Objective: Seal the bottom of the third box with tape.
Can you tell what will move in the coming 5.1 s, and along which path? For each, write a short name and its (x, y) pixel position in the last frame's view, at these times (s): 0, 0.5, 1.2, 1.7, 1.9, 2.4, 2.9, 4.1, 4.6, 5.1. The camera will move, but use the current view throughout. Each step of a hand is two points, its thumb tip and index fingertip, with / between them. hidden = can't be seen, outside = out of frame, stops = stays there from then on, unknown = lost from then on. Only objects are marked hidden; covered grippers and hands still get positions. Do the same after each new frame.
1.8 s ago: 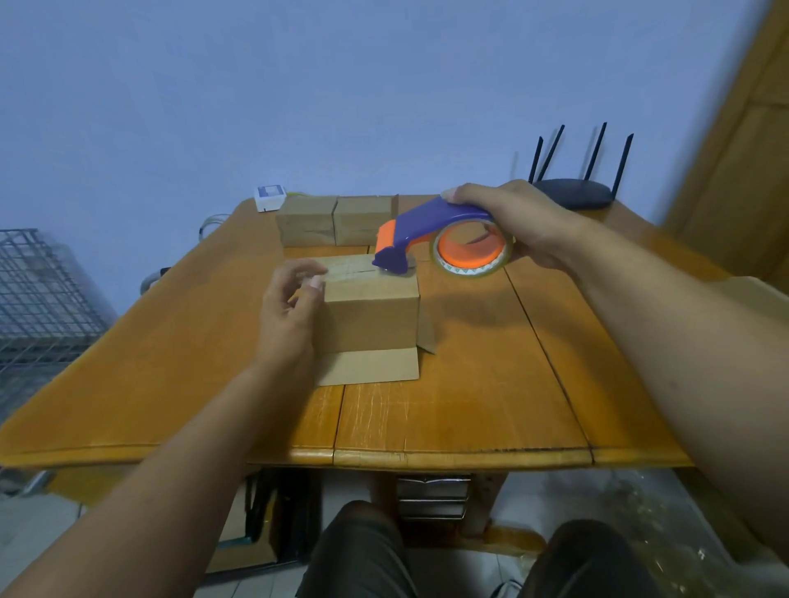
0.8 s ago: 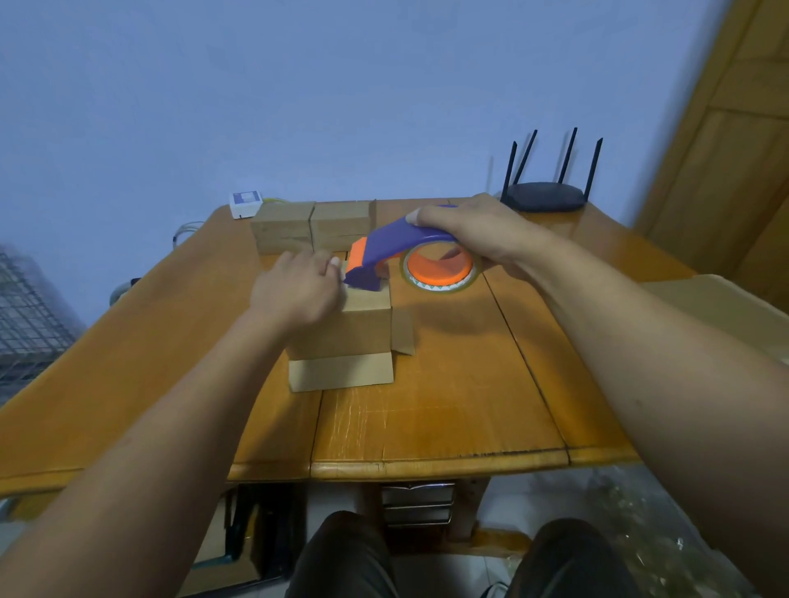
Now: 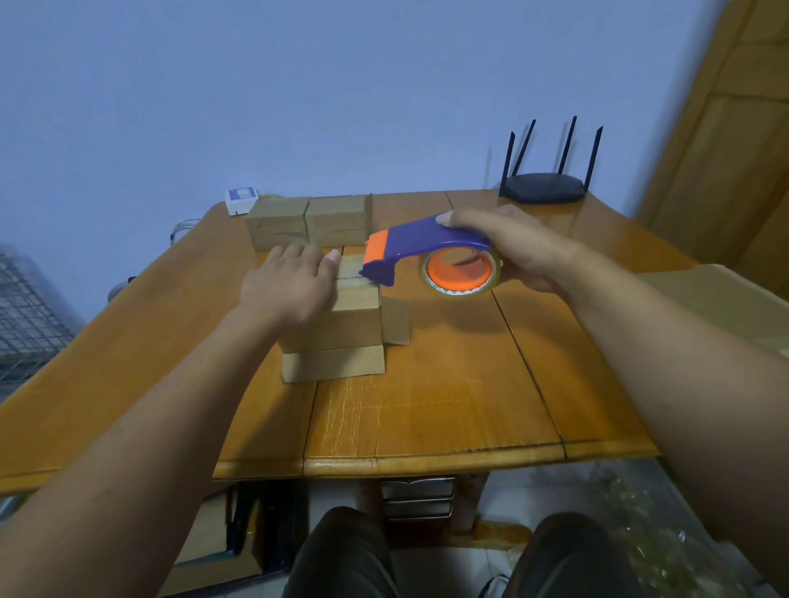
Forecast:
purple and orange tape dispenser: (430, 254) (435, 257) (456, 263) (471, 268) (457, 269) (442, 268) (431, 264) (419, 262) (433, 297) (448, 302)
small brown cardboard box: (333, 314) (334, 315) (334, 314) (335, 312) (335, 313) (334, 312) (337, 309) (349, 296) (353, 295) (344, 296)
left hand: (331, 253)/(318, 266) (330, 252)/(318, 265) (332, 255)/(318, 273) (345, 259)/(329, 259) (353, 265)/(329, 259) (367, 301)/(341, 254) (364, 321)/(365, 245) (375, 318)/(348, 233) (379, 332)/(350, 251) (321, 284)/(283, 272)
right hand: (440, 214)/(438, 238) (437, 227)/(443, 248) (458, 238)/(463, 254) (475, 250)/(477, 257) (457, 253)/(465, 257) (437, 255)/(457, 261) (419, 256)/(458, 254) (401, 271)/(432, 261) (425, 306)/(448, 311) (376, 273)/(396, 287)

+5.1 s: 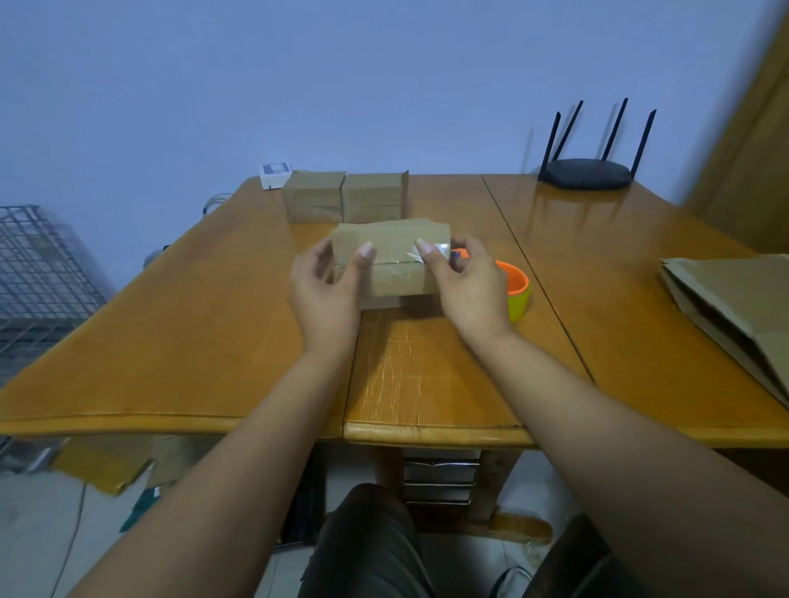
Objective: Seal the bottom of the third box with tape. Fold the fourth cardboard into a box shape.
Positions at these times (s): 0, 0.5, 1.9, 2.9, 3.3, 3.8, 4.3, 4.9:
small brown cardboard box: (390, 261) (400, 233) (449, 198) (435, 193) stops
larger brown cardboard box: (740, 314) (740, 314) (740, 314) (740, 314) (740, 314) (740, 314) (740, 314) (717, 337)
left hand: (369, 246)/(327, 235) (363, 235)/(325, 221) (412, 200)/(419, 206) (420, 201)/(420, 193) (451, 202)/(458, 199) (585, 219)/(597, 208) outside (762, 288)/(689, 271)
right hand: (424, 239)/(441, 257) (434, 235)/(435, 231) (471, 178)/(480, 197) (460, 200)/(477, 191) (470, 222)/(476, 209) (608, 240)/(611, 219) outside outside

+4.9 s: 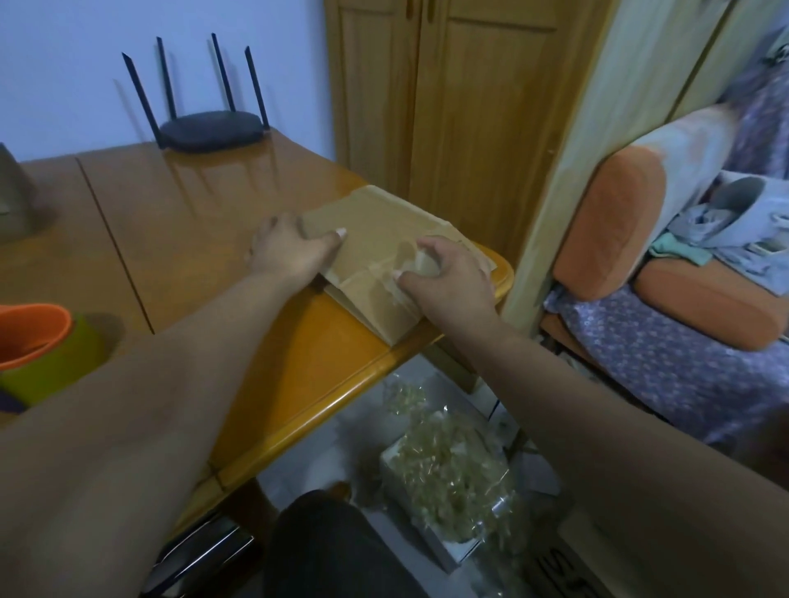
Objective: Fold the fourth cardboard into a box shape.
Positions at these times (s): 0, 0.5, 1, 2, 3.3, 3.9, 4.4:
larger brown cardboard box: (382, 259) (351, 248) (125, 221) outside outside outside outside
left hand: (342, 223)/(298, 222) (305, 219)/(265, 215) outside outside unknown
right hand: (398, 265)/(420, 234) (397, 230)/(420, 215) (144, 168)/(226, 126) outside outside outside outside

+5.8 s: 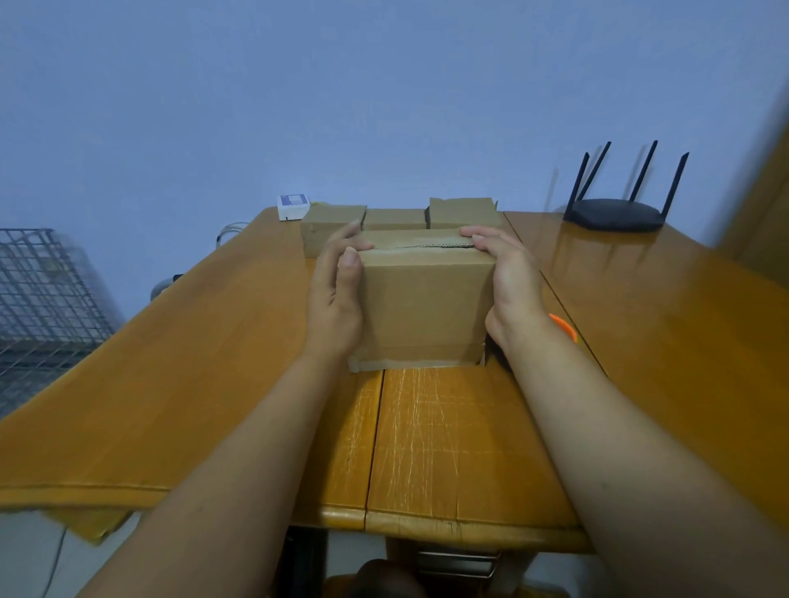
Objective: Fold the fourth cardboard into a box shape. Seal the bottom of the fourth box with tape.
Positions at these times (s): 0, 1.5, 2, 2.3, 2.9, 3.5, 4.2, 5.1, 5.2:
purple and orange tape dispenser: (555, 333) (555, 333) (555, 333) (555, 333) (558, 328) (635, 198) (587, 222) (594, 217) (595, 219)
larger brown cardboard box: (422, 302) (404, 318) (414, 323) (433, 328) (435, 328) (436, 318) stops
left hand: (351, 250)/(374, 249) (496, 276)/(479, 268) (504, 275)/(485, 268) (530, 282)/(508, 270) (534, 280)/(509, 270) (534, 280)/(506, 258) (522, 286)/(482, 194) (518, 280)/(479, 210) (518, 282)/(479, 214)
right hand: (477, 245)/(462, 234) (425, 316)/(451, 268) (439, 334)/(464, 277) (477, 350)/(495, 278) (508, 344)/(534, 353) (638, 163)/(612, 209) (601, 182)/(578, 203) (600, 164)/(589, 190) (606, 162)/(595, 193)

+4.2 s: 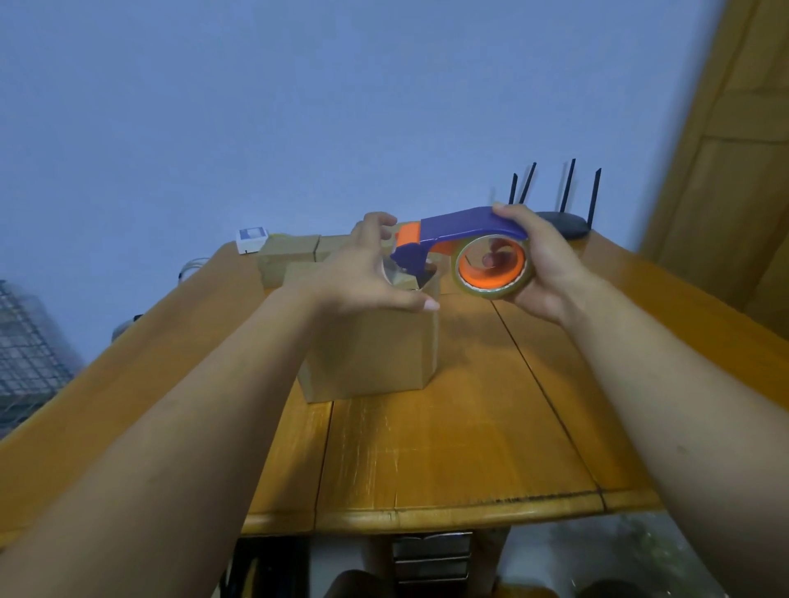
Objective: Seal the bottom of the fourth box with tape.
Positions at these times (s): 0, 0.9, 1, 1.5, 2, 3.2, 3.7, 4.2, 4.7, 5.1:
purple and orange tape dispenser: (464, 248) (467, 244) (468, 246) (463, 244) (462, 223) (513, 232) (500, 237) (507, 241) (508, 240) (502, 229)
left hand: (435, 301)/(401, 224) (432, 296)/(401, 238) (431, 298)/(402, 241) (435, 283)/(419, 254) (385, 217)/(405, 251) (375, 242)/(363, 265) (378, 256)/(389, 248) (370, 262)/(390, 265) (455, 285)/(420, 238) (423, 281)/(416, 263)
right hand: (488, 211)/(477, 227) (485, 197)/(484, 217) (489, 196)/(489, 218) (487, 201)/(482, 223) (497, 182)/(478, 211) (527, 189)/(527, 207) (510, 197)/(508, 216) (513, 199)/(508, 221) (514, 198)/(511, 220) (511, 188)/(503, 209)

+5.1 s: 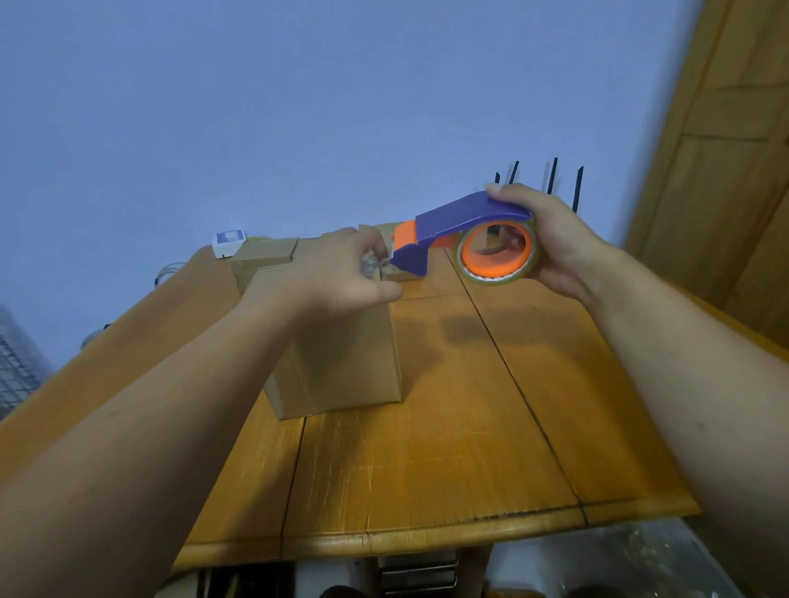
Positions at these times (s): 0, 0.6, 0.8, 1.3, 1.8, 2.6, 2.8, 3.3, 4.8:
purple and orange tape dispenser: (466, 235) (418, 227) (409, 241) (423, 262) (422, 273) (423, 283) (412, 279) (404, 278) (397, 284)
larger brown cardboard box: (333, 342) (339, 328) (330, 329) (322, 327) (322, 330) (326, 331) (322, 330) (317, 332) (293, 342)
left hand: (395, 288)/(388, 269) (331, 254)/(329, 232) (320, 254)/(318, 233) (301, 246)/(303, 227) (298, 245)/(324, 256) (305, 241)/(334, 261) (294, 245)/(323, 261) (281, 250)/(312, 264) (307, 305)/(301, 278)
right hand: (484, 189)/(477, 211) (445, 177)/(441, 206) (436, 188)/(432, 219) (444, 209)/(436, 250) (438, 234)/(425, 256) (442, 243)/(429, 272) (426, 242)/(419, 266) (413, 238)/(409, 261) (393, 244)/(403, 261)

